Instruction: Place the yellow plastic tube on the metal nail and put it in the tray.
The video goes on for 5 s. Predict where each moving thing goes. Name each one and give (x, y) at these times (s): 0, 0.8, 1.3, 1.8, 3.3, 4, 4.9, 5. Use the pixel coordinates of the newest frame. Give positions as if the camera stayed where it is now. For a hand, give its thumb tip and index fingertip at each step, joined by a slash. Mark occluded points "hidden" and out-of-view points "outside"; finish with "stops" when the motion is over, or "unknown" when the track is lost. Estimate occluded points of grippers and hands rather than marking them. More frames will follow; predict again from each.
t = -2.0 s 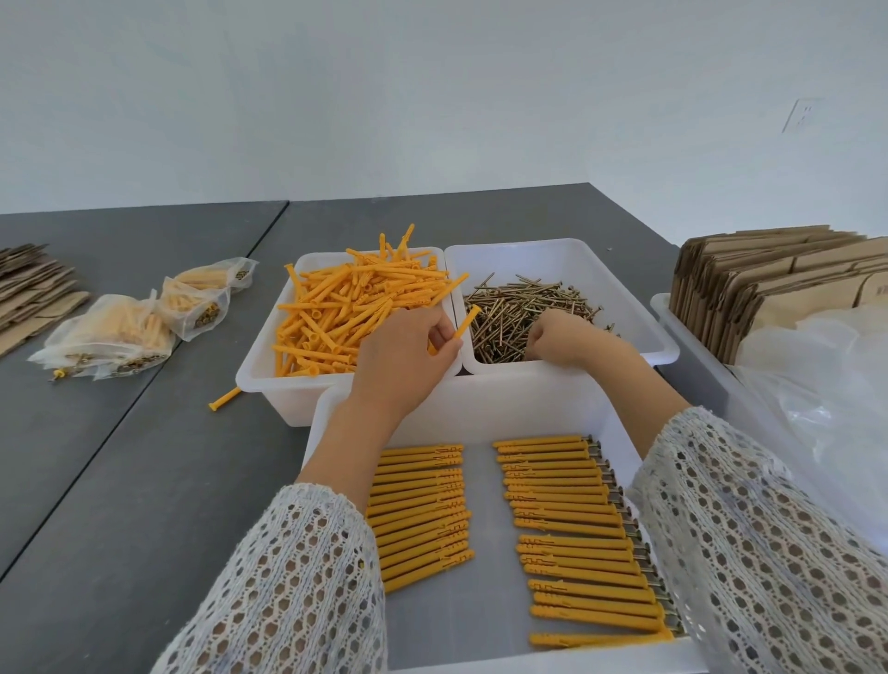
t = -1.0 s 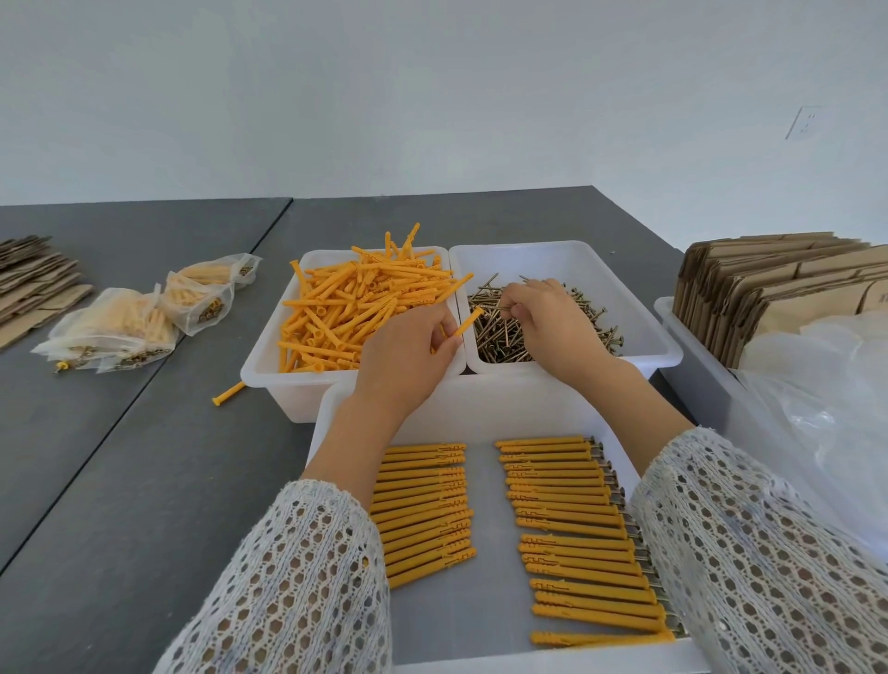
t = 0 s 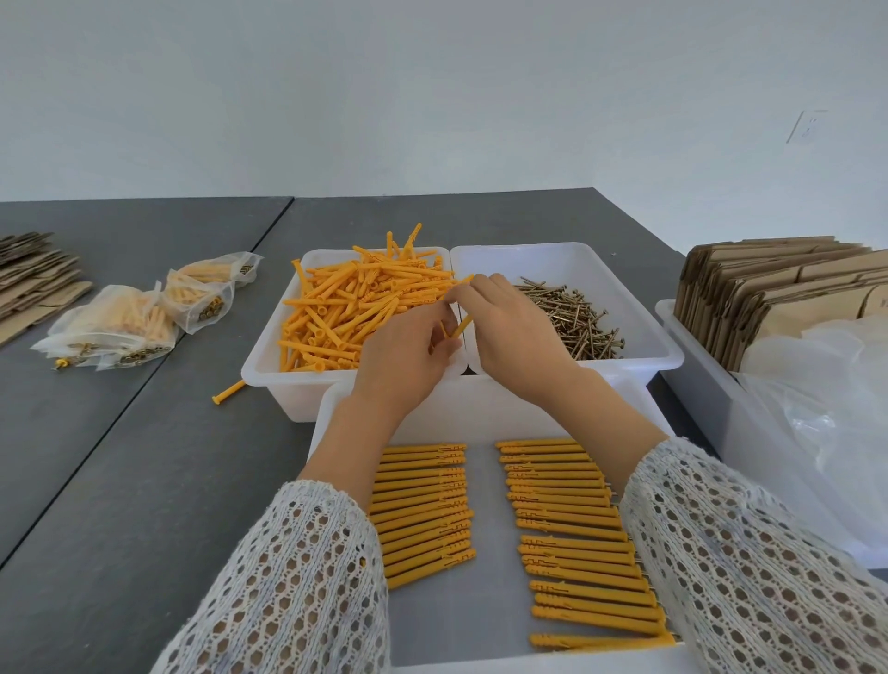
yellow plastic tube: (459, 328) (464, 311) (461, 590) hidden (431, 584) stops
yellow plastic tube: hidden hidden hidden hidden hidden (396, 295) (471, 322) (470, 321)
metal nail: hidden (484, 264) (419, 542) hidden hidden hidden hidden hidden
metal nail: hidden hidden hidden hidden hidden (595, 280) (549, 281) (554, 280)
left hand: (455, 335)/(453, 334) (453, 297)/(468, 301) (403, 285)/(428, 287) (407, 292)/(432, 291) (446, 295)/(451, 293) (421, 289)/(422, 293) (462, 327)/(473, 323) (460, 327)/(471, 323)
right hand: (497, 323)/(457, 304) (472, 290)/(479, 308) (421, 550)/(438, 545) (381, 584)/(400, 568) (580, 331)/(580, 345) (608, 289)/(601, 276) (552, 279)/(526, 292) (557, 277)/(531, 288)

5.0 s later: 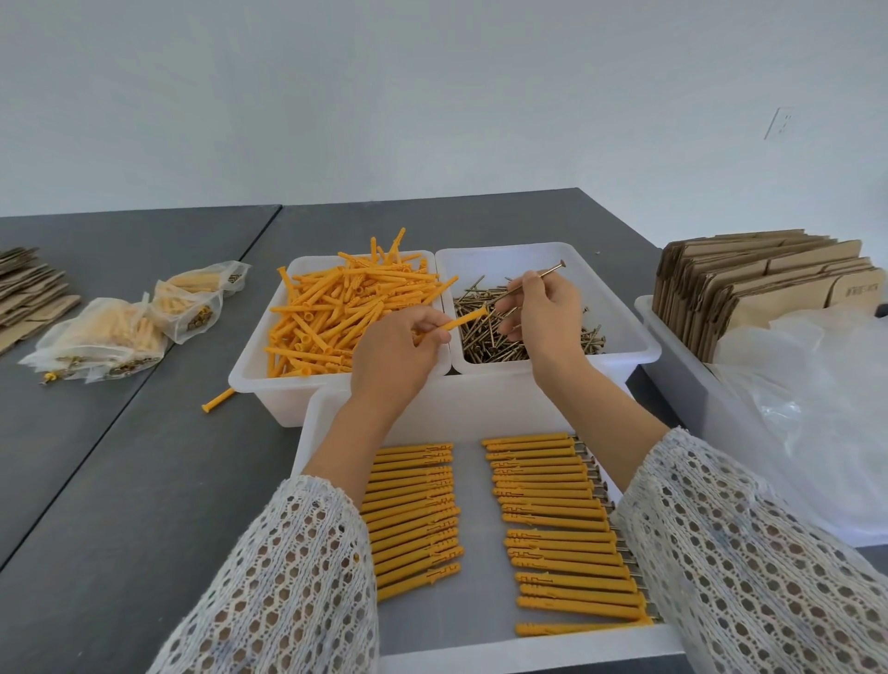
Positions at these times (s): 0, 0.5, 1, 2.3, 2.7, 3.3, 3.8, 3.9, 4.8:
yellow plastic tube: (454, 322) (455, 321) (459, 316) hidden hidden (422, 596) stops
metal nail: (533, 279) (515, 283) (509, 284) hidden hidden hidden hidden hidden hidden
right hand: (536, 277)/(511, 288) (513, 284)/(490, 296) (505, 288)/(481, 296) unknown

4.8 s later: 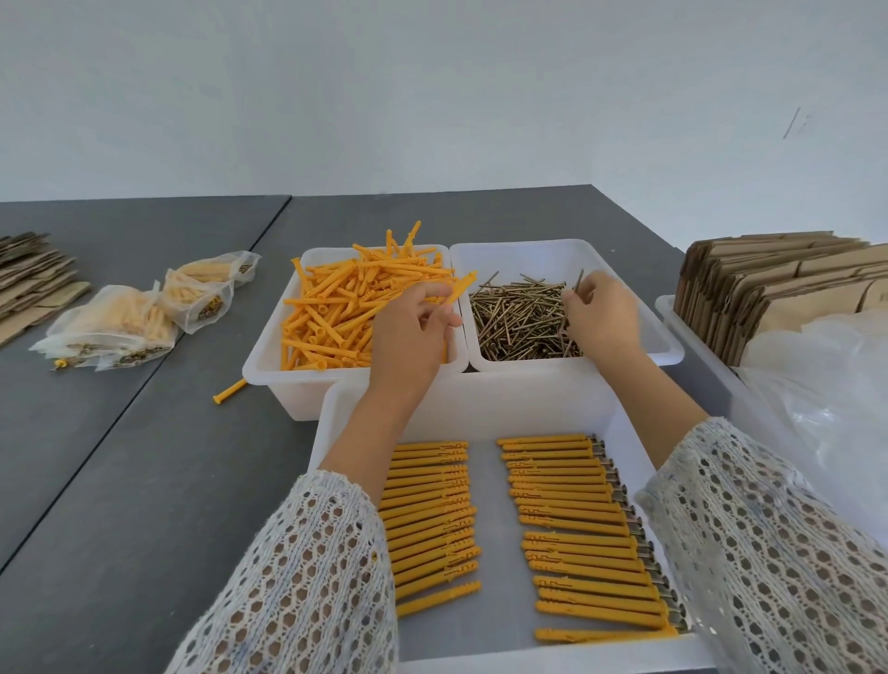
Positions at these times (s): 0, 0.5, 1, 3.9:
yellow plastic tube: (451, 297) (453, 316) (450, 321) (438, 601)
metal nail: (577, 283) (514, 288) (501, 315) hidden
left hand: (443, 306)/(453, 292) (446, 319)/(457, 313) (442, 322)/(456, 315) unknown
right hand: (571, 289)/(573, 299) (519, 296)/(516, 294) (509, 313)/(504, 315) unknown

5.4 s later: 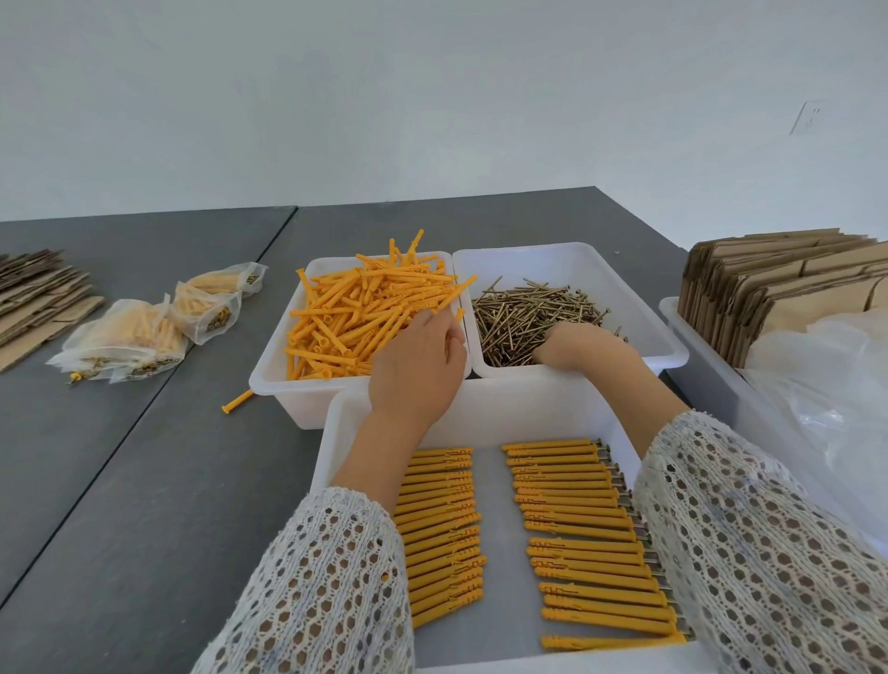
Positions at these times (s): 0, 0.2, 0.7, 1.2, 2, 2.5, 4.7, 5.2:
yellow plastic tube: (458, 317) (460, 320) (460, 321) (460, 322) (460, 323) (462, 335) hidden hidden
right hand: (542, 352)/(550, 354) (545, 351)/(550, 359) (553, 351)/(549, 363) (521, 344)/(504, 353) (541, 316)/(533, 323) (559, 282)/(556, 272) unknown

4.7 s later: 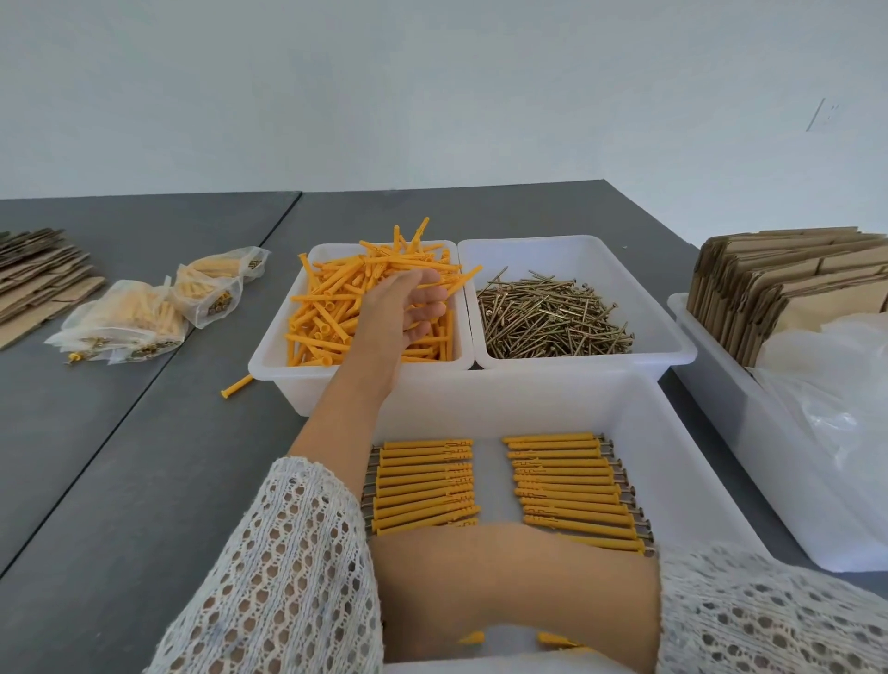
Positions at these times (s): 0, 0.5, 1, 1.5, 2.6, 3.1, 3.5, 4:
yellow plastic tube: hidden hidden hidden hidden (454, 302) (482, 295) (499, 311) (490, 304)
metal nail: hidden hidden hidden hidden (581, 251) (580, 272) (559, 275) (548, 275)

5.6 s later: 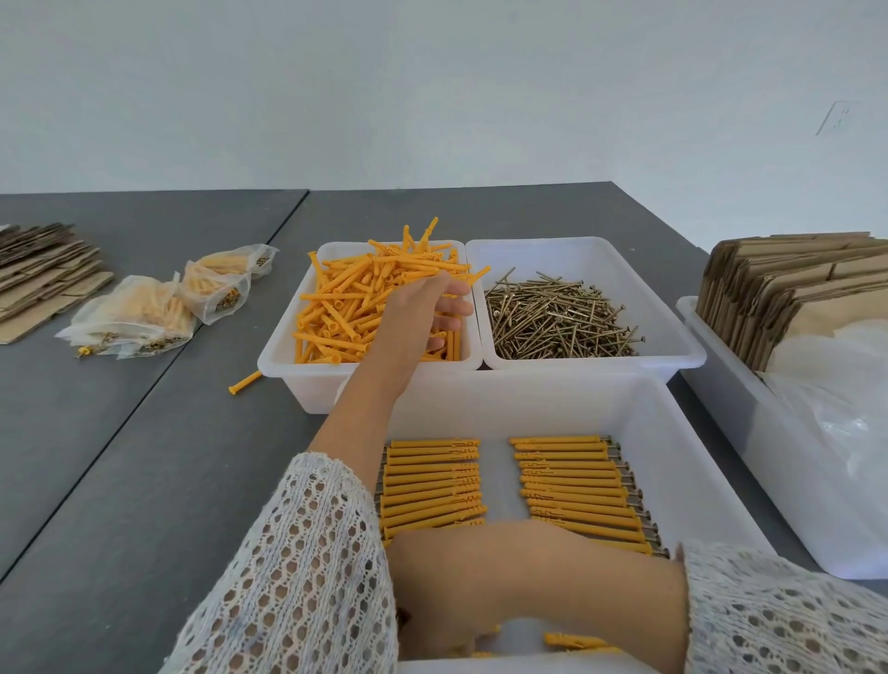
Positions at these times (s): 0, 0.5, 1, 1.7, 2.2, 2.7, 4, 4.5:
yellow plastic tube: hidden hidden (442, 629) (442, 629) (442, 629) (442, 629) (442, 629) (488, 632)
row of yellow tubes with nails: (433, 492) (433, 492) (433, 492) hidden hidden (413, 519) (429, 484) (429, 484)
left hand: (443, 278)/(469, 289) (448, 279)/(472, 292) (449, 284)/(474, 294) (451, 286)/(474, 296) (454, 286)/(476, 296) (459, 289)/(480, 299) (461, 295)/(481, 307) (463, 297)/(481, 309)

